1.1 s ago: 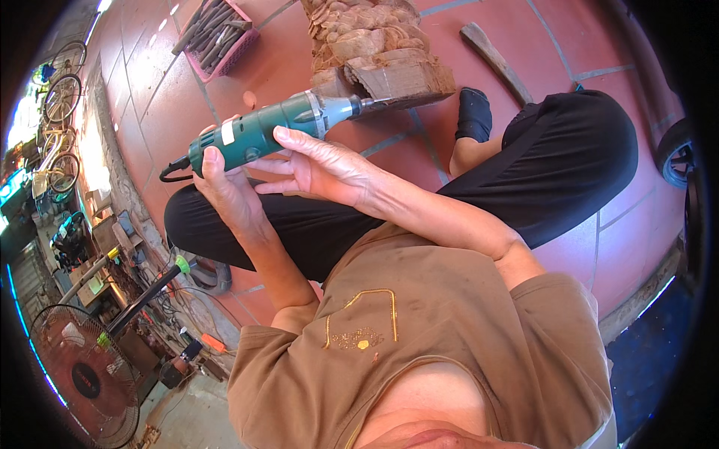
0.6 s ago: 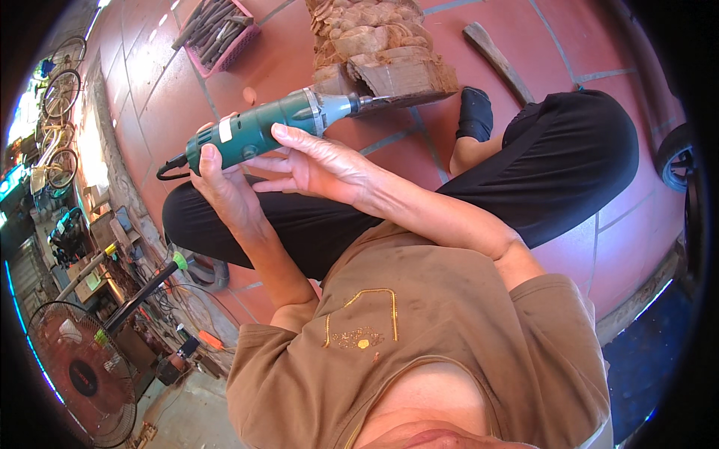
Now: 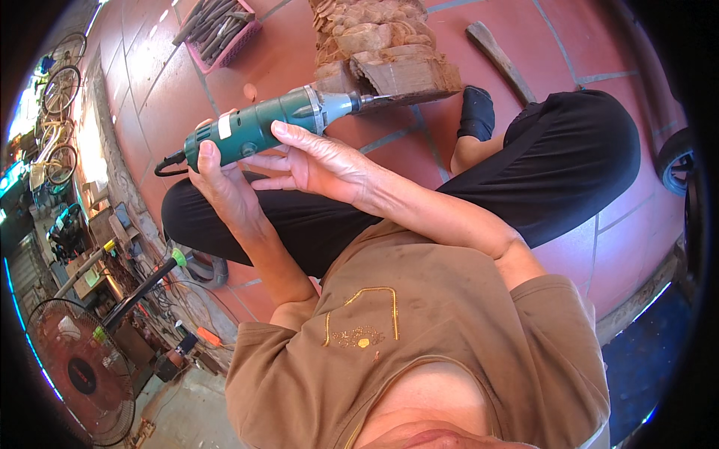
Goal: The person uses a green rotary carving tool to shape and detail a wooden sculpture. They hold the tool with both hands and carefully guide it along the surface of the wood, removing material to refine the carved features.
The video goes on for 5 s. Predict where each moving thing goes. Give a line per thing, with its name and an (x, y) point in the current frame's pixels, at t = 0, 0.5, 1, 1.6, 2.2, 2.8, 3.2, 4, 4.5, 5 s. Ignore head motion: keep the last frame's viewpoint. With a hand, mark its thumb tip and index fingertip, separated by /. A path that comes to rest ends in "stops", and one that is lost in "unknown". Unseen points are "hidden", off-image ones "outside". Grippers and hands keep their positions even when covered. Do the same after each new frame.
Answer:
green rotary carving tool: (271, 121) (271, 121) (272, 120) (270, 121) (269, 121) (267, 117) (267, 115) (265, 109) (264, 105) (266, 103)
left hand: (203, 144)/(209, 122) (205, 141)/(209, 120) (204, 141)/(211, 121) (202, 144)/(210, 122) (203, 143)/(210, 123) (201, 140)/(208, 121) (198, 138)/(210, 118) (199, 134)/(209, 117) stops
right hand: (277, 125)/(249, 125) (279, 123)/(250, 123) (277, 123)/(250, 123) (276, 124)/(249, 125) (275, 123)/(248, 124) (271, 119)/(247, 117) (271, 115)/(251, 110) (269, 110)/(247, 103) (269, 104)/(248, 103) (269, 101)/(249, 102)

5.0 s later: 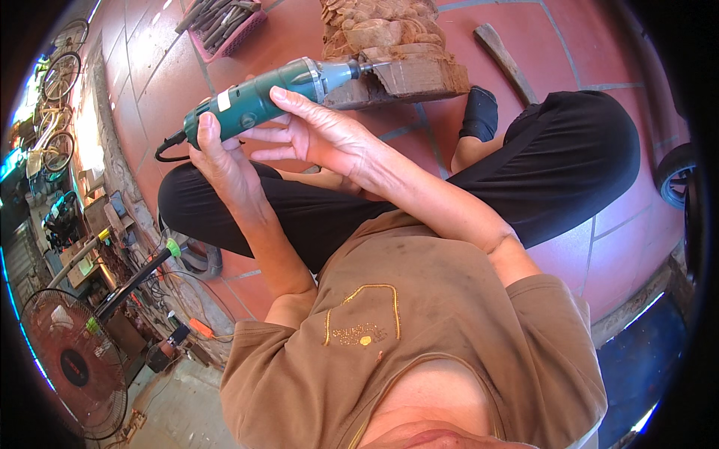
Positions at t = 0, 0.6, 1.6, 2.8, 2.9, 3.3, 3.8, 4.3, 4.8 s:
green rotary carving tool: (270, 94) (272, 99) (276, 108) (275, 112) (275, 111) (273, 105) (272, 100) (272, 95) (273, 93)
right hand: (274, 93)/(253, 93) (277, 99)/(255, 95) (279, 108)/(257, 104) (278, 115)/(257, 112) (278, 114)/(257, 110) (277, 105)/(255, 102) (276, 99)/(254, 97) (276, 93)/(255, 94) (277, 91)/(258, 93)

